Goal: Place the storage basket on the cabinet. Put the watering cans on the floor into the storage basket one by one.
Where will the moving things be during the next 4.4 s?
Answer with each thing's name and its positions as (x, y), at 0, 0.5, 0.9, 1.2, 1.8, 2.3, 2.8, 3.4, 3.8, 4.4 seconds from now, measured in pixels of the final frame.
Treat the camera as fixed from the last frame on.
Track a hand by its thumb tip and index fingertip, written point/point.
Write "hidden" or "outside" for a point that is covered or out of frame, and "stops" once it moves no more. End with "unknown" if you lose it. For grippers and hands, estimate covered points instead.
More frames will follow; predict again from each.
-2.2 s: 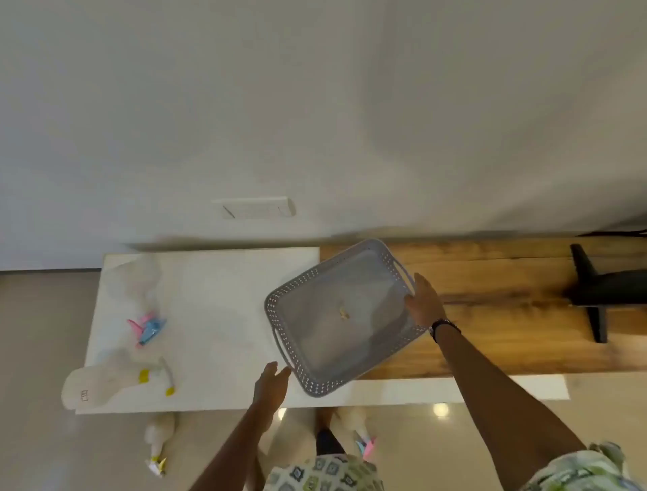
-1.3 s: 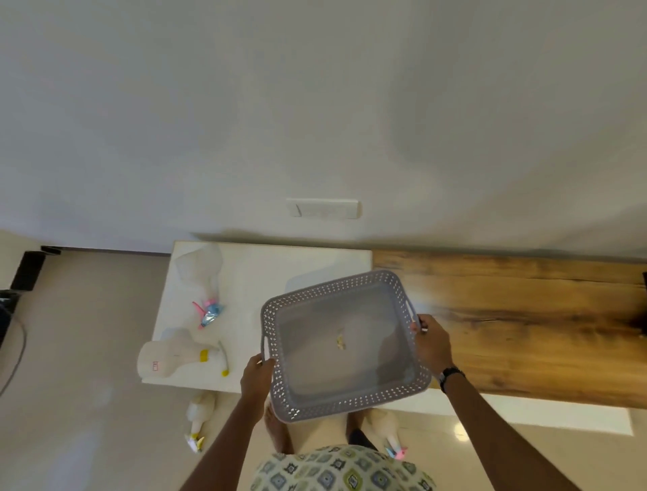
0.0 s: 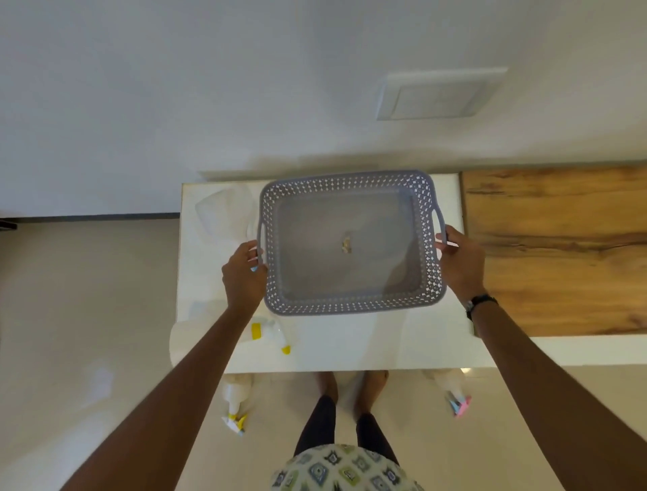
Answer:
spray bottle with blue head and pink trigger: (229, 220) (229, 220) (229, 220) (235, 221) (242, 226) (366, 227) (405, 199) stops
left hand: (265, 265)/(261, 247) (254, 272)/(260, 259) (244, 261)/(229, 255) (253, 258)/(250, 255) (238, 220)/(247, 216) (370, 219)/(378, 218) (399, 229)/(395, 204) (382, 247)/(381, 230) (279, 347)/(286, 337) (243, 347)/(252, 331)
right hand: (450, 241)/(435, 238) (447, 251)/(443, 232) (332, 278)/(324, 256) (302, 274)/(292, 258) (296, 254)/(303, 219) (369, 236)/(369, 208) (403, 203)/(414, 182) (423, 221)/(439, 194) (361, 331)/(352, 313) (288, 342)/(280, 329)

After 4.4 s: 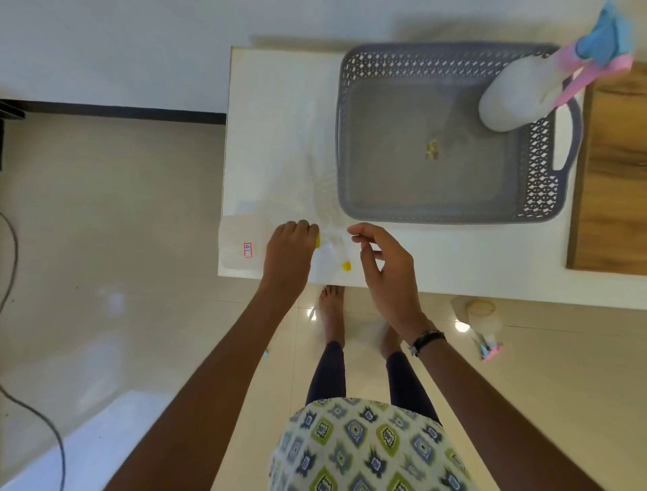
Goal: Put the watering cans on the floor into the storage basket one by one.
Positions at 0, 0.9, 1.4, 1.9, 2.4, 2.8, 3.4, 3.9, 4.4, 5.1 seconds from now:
spray bottle with white head and yellow nozzle: (265, 246) (455, 126) (459, 106) (461, 92) (456, 100) stops
spray bottle with pink head and blue trigger: (484, 326) (484, 326) (484, 326) (484, 326) (484, 326) (484, 326) (484, 326) (484, 326) (484, 326) (506, 386)
left hand: (301, 250)/(312, 235) (466, 131)/(464, 79) (467, 111)/(468, 75) (482, 97)/(484, 60) (475, 154)/(458, 133) (482, 269)/(480, 255) (471, 410)/(474, 403) (495, 415)/(493, 400) (486, 355)/(484, 330) (503, 389)/(516, 369)
right hand: (366, 243)/(356, 229) (447, 141)/(468, 107) (470, 109)/(481, 69) (478, 89)/(491, 60) (501, 172)/(503, 145) (518, 269)/(513, 248) (505, 415)/(499, 396) (534, 416)/(529, 398) (493, 353)/(501, 339) (520, 399)/(521, 387)

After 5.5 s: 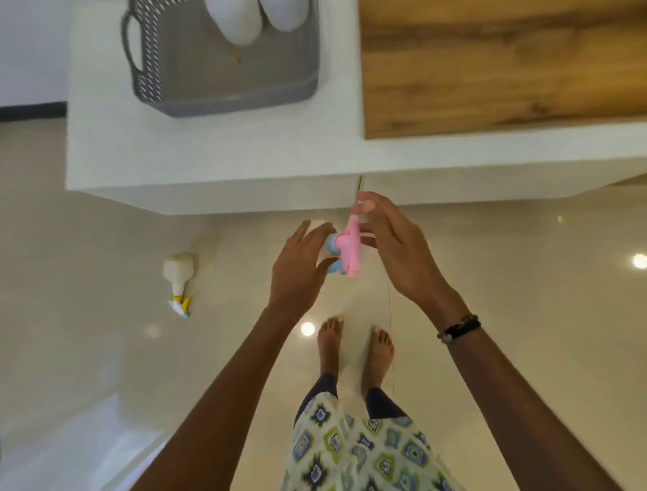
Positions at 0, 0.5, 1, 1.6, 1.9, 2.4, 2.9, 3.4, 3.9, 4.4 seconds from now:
spray bottle with white head and yellow nozzle: (237, 20) (237, 20) (237, 20) (237, 20) outside outside stops
spray bottle with pink head and blue trigger: (337, 248) (186, 62) outside outside stops
left hand: (334, 254)/(331, 229) (191, 65)/(173, 21) outside (170, 12)/outside (174, 4)/outside (156, 34)/outside (115, 222)/(96, 203) (93, 346)/(88, 331) (122, 330)/(120, 323) (149, 318)/(149, 314)
right hand: (363, 211)/(354, 199) (196, 93)/(199, 51) (157, 2)/outside (205, 16)/outside outside (201, 19)/(222, 2) (172, 208)/(168, 190) (164, 332)/(159, 318) (154, 302)/(147, 299) (177, 295)/(179, 297)

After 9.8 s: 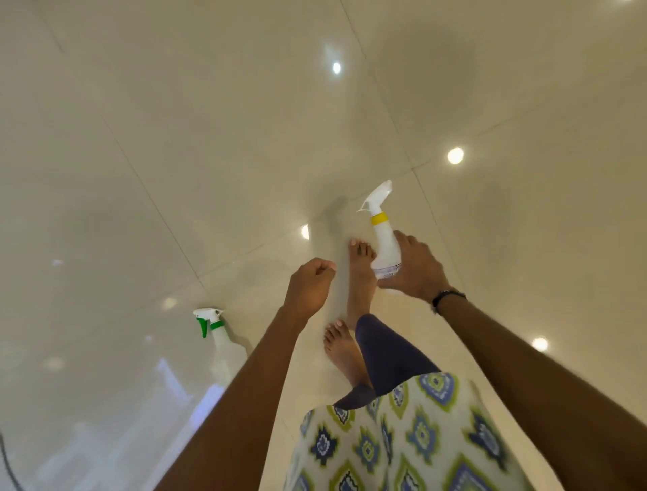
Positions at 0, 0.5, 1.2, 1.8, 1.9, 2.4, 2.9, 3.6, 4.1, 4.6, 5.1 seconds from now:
white printed spray bottle with yellow collar: (386, 243) (227, 21) hidden hidden hidden outside outside stops
left hand: (330, 264)/(334, 264) outside unknown
right hand: (375, 282)/(392, 242) (192, 111)/outside unknown

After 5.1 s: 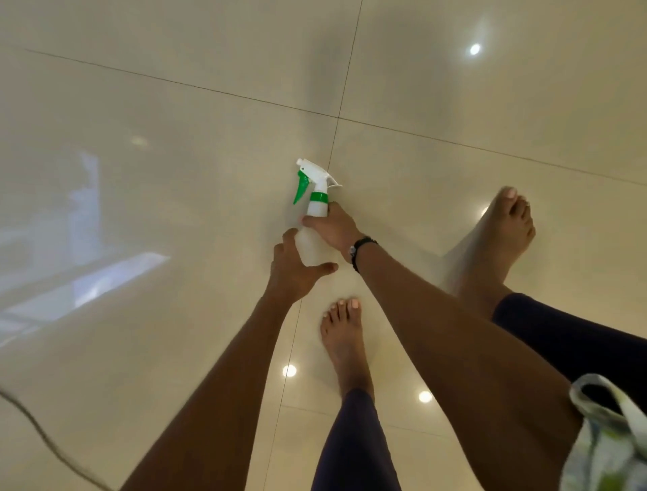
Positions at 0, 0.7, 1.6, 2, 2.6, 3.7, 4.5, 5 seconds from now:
spray bottle with green trigger: (315, 225) outside hidden hidden hidden hidden hidden hidden

